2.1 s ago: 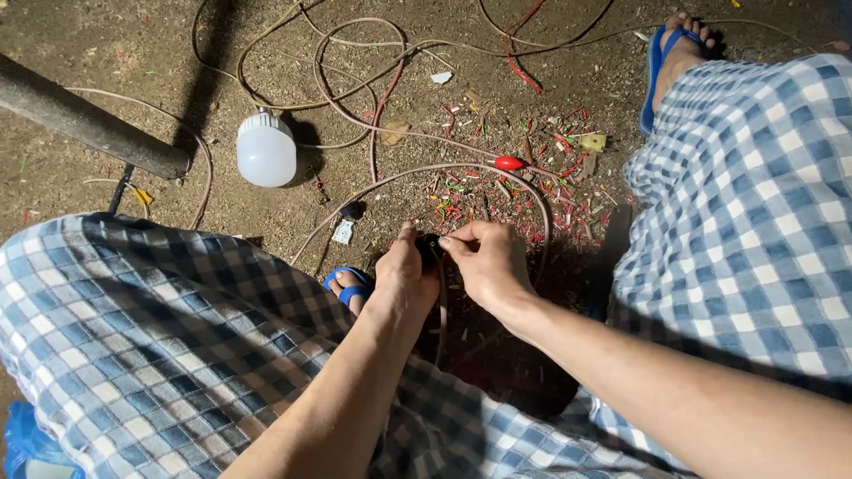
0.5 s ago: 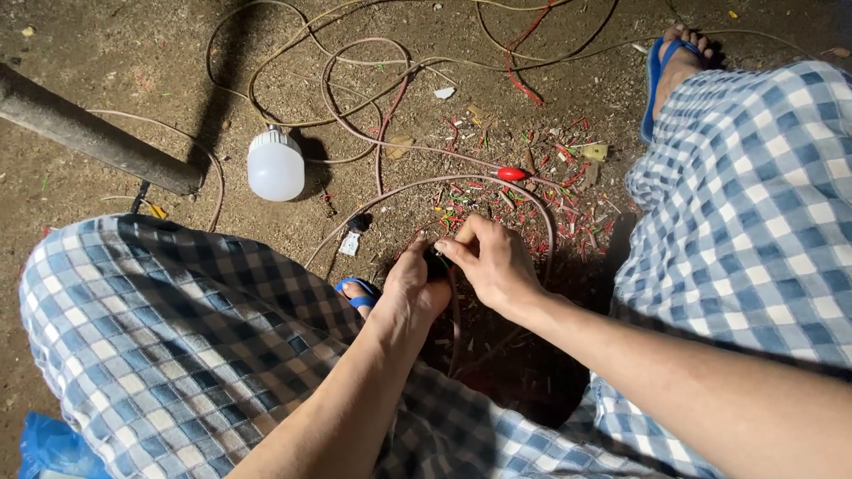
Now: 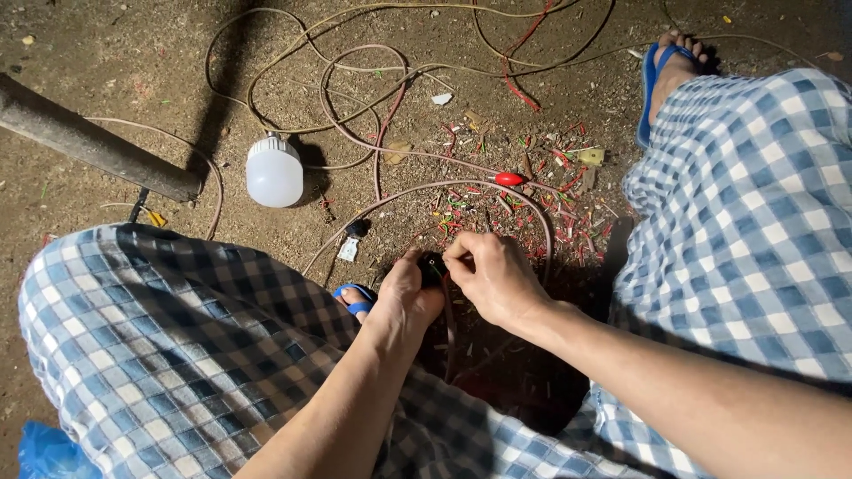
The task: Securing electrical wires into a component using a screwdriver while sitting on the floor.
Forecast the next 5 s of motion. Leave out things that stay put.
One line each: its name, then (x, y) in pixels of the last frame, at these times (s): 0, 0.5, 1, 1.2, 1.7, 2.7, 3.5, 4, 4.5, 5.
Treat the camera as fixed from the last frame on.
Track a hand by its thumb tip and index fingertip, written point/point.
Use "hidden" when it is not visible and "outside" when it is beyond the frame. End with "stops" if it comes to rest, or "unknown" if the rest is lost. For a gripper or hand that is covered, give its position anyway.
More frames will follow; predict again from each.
left hand: (409, 247)/(428, 254) (415, 248)/(435, 256) (419, 247)/(441, 256) (422, 244)/(443, 250) (423, 249)/(442, 255) (427, 244)/(446, 253) (412, 245)/(429, 255) (418, 249)/(438, 256) (421, 233)/(438, 240) (416, 247)/(432, 254)
right hand: (450, 261)/(448, 271) (456, 253)/(449, 256) (453, 245)/(460, 271) (447, 249)/(456, 254) (453, 253)/(464, 267) (457, 242)/(463, 267) (458, 254)/(460, 260) (454, 241)/(450, 263) (450, 246)/(459, 266) (466, 257)/(463, 259)

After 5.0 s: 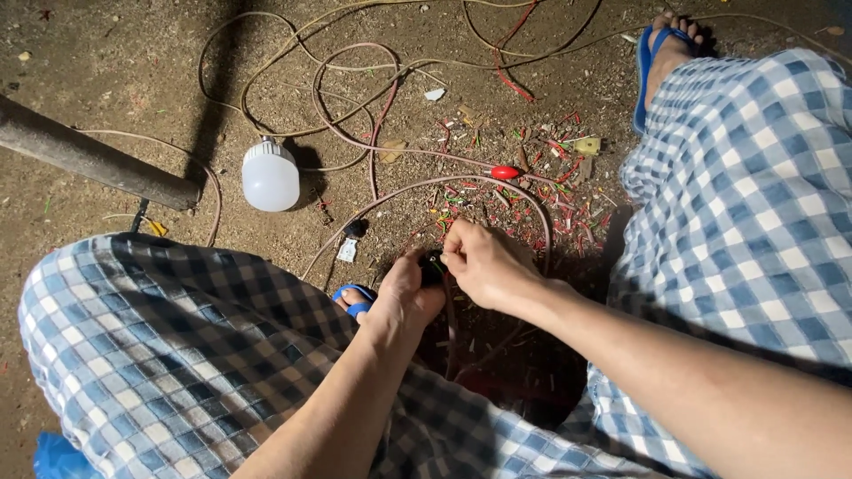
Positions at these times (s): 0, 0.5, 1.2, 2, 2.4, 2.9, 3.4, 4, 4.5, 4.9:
black bulb holder: (431, 269) (440, 276) (437, 271) (393, 253) (406, 256) (399, 264) (381, 251) (384, 236) (402, 229) (403, 231)
pink electrical cable: (450, 319) (455, 326) (448, 328) (406, 312) (415, 312) (410, 318) (401, 307) (409, 299) (422, 291) (422, 294)
clear tester screwdriver: (489, 220) (489, 220) (489, 220) (489, 220) (489, 220) hidden hidden (436, 249) (438, 266) (440, 263)
left hand: (413, 249)/(430, 255) (420, 254)/(439, 265) (417, 245)/(436, 255) (377, 238)/(388, 251) (397, 237)/(407, 242) (386, 245)/(398, 261) (363, 235)/(379, 246) (364, 225)/(389, 237) (378, 219)/(396, 232) (380, 219)/(397, 232)
right hand: (461, 257)/(457, 260) (457, 252)/(469, 256) (464, 256)/(465, 247) (620, 265)/(620, 275) (624, 275)/(634, 284) (461, 283)/(459, 262) (488, 262)/(491, 256) (449, 247)/(438, 243) (446, 266)/(436, 256) (451, 268)/(442, 257)

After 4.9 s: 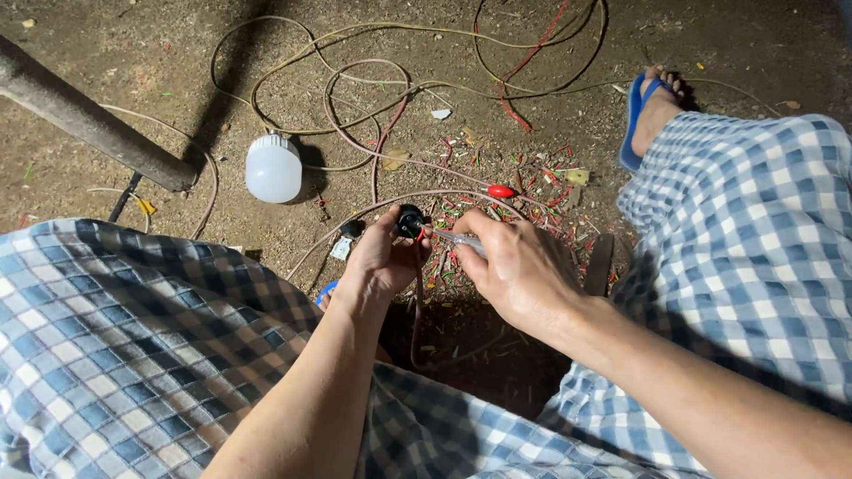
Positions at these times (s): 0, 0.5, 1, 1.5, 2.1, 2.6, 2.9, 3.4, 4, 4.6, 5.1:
black bulb holder: (409, 221) (409, 227) (404, 229) (405, 231) (408, 234) (405, 233) (407, 238) (406, 238) (402, 239) (401, 238) (403, 244)
pink electrical cable: (419, 282) (420, 285) (419, 287) (417, 289) (419, 291) (417, 290) (418, 294) (415, 295) (408, 298) stops
clear tester screwdriver: (457, 238) (445, 244) (446, 248) (444, 249) (443, 252) (442, 253) (451, 253) (443, 250) (439, 253) (433, 249) (429, 261)
left hand: (390, 206)/(403, 222) (389, 213)/(402, 223) (384, 215)/(393, 229) stops
right hand: (465, 244)/(455, 236) (453, 252)/(451, 253) (464, 247)/(437, 256) (461, 248)/(461, 258) (458, 255)/(461, 265) (456, 253)/(456, 259) (454, 240)/(455, 252) (452, 257)/(444, 250) (453, 252)/(445, 272) (449, 261)/(440, 286) (443, 253)/(426, 275)

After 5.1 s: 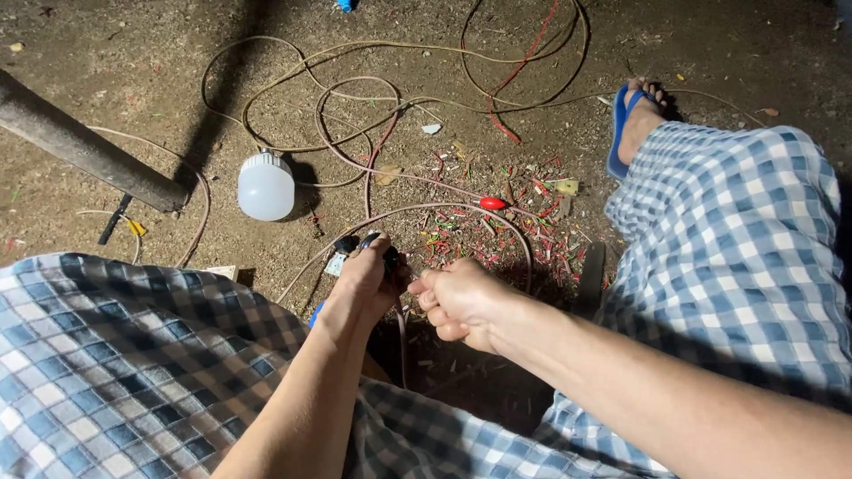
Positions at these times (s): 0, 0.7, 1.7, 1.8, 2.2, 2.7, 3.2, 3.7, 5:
black bulb holder: (391, 259) (384, 252) (387, 256) (387, 256) (387, 256) (387, 256) (386, 256) (385, 250) (357, 228)
pink electrical cable: (402, 318) (400, 315) (404, 318) (404, 319) (404, 319) (405, 319) (405, 319) (407, 314) (403, 264)
clear tester screwdriver: (417, 279) (409, 280) hidden hidden hidden hidden hidden hidden (428, 256)
left hand: (382, 235)/(380, 248) (375, 228)/(377, 240) (373, 231)/(385, 245) (374, 232)/(384, 245) (374, 233)/(384, 245) (374, 232)/(386, 245) (373, 231)/(384, 243) (373, 223)/(385, 235) (340, 227)/(359, 223)
right hand: (431, 270)/(415, 292) (427, 268)/(412, 286) (426, 271)/(408, 297) (428, 270)/(409, 296) (427, 273)/(408, 296) (425, 274)/(407, 295) (424, 275)/(406, 294) (426, 269)/(407, 288) (418, 276)/(415, 274)

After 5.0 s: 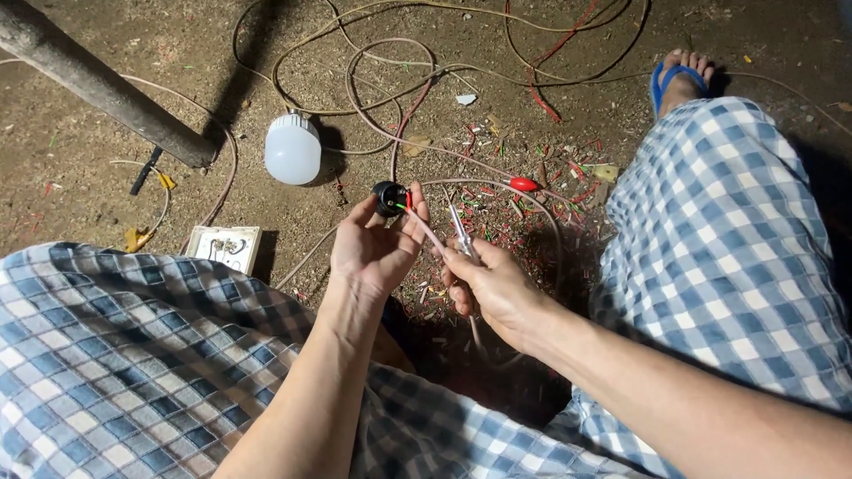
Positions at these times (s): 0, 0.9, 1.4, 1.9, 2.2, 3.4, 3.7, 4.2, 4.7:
black bulb holder: (389, 198) (413, 213) (418, 221) (409, 228) (395, 219) (377, 196) (376, 198) (382, 201) (388, 222)
pink electrical cable: (434, 239) (449, 244) (446, 247) (444, 251) (437, 248) (432, 232) (433, 234) (439, 236) (449, 250)
clear tester screwdriver: (461, 233) (476, 240) (471, 238) (471, 245) (470, 247) (469, 232) (471, 236) (479, 232) (483, 239)
left hand: (372, 196)/(391, 193) (424, 189)/(420, 207) (420, 196)/(421, 221) (409, 194)/(413, 220) (390, 187)/(391, 210) (357, 187)/(380, 194) (361, 191)/(372, 198) (375, 191)/(376, 198) (394, 208)/(390, 215)
right hand: (449, 253)/(445, 250) (460, 256)/(456, 256) (460, 258)/(458, 256) (456, 259)/(455, 261) (456, 262)/(454, 264) (460, 255)/(458, 256) (461, 258)/(458, 258) (467, 250)/(459, 257) (471, 259)/(466, 273)

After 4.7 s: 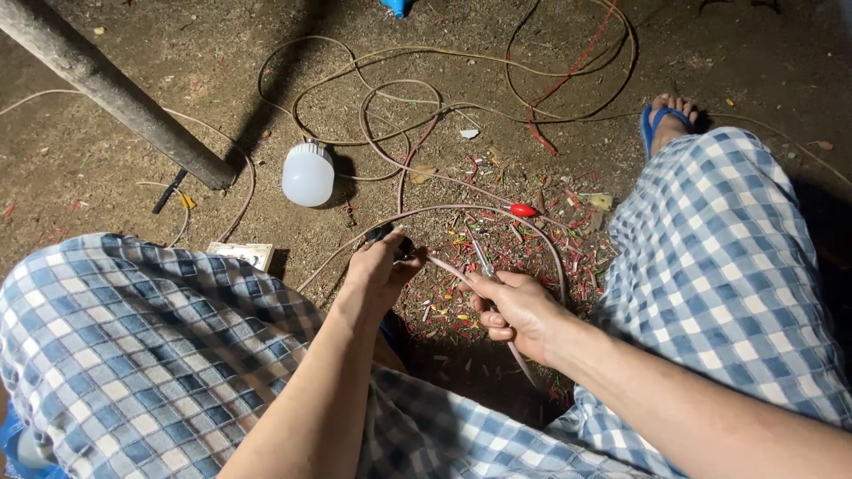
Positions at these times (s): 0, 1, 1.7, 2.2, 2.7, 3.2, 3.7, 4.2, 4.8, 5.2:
black bulb holder: (391, 241) (461, 201) (442, 214) (463, 252) (467, 207) (473, 157) (459, 147) (440, 169) (421, 191) (415, 244)
pink electrical cable: (449, 267) (492, 241) (476, 254) (497, 289) (512, 309) (525, 310) (501, 188) (487, 208) (473, 229) (462, 270)
clear tester screwdriver: (482, 257) (522, 243) (508, 256) (521, 275) (532, 291) (546, 206) (538, 208) (524, 221) (511, 236) (488, 252)
left hand: (397, 227)/(393, 235) (400, 244)/(401, 271) (407, 241)/(408, 262) (460, 170)/(465, 170) (487, 182)/(494, 178) (461, 196)/(475, 180) (468, 215)/(475, 219) (522, 368)/(525, 354) (383, 212)/(411, 215) (394, 233)/(420, 243)
right hand: (470, 275)/(465, 289) (501, 252)/(496, 261) (491, 268)/(482, 274) (503, 285)/(499, 289) (514, 297)/(511, 300) (537, 225)/(541, 225) (523, 211)/(518, 216) unknown

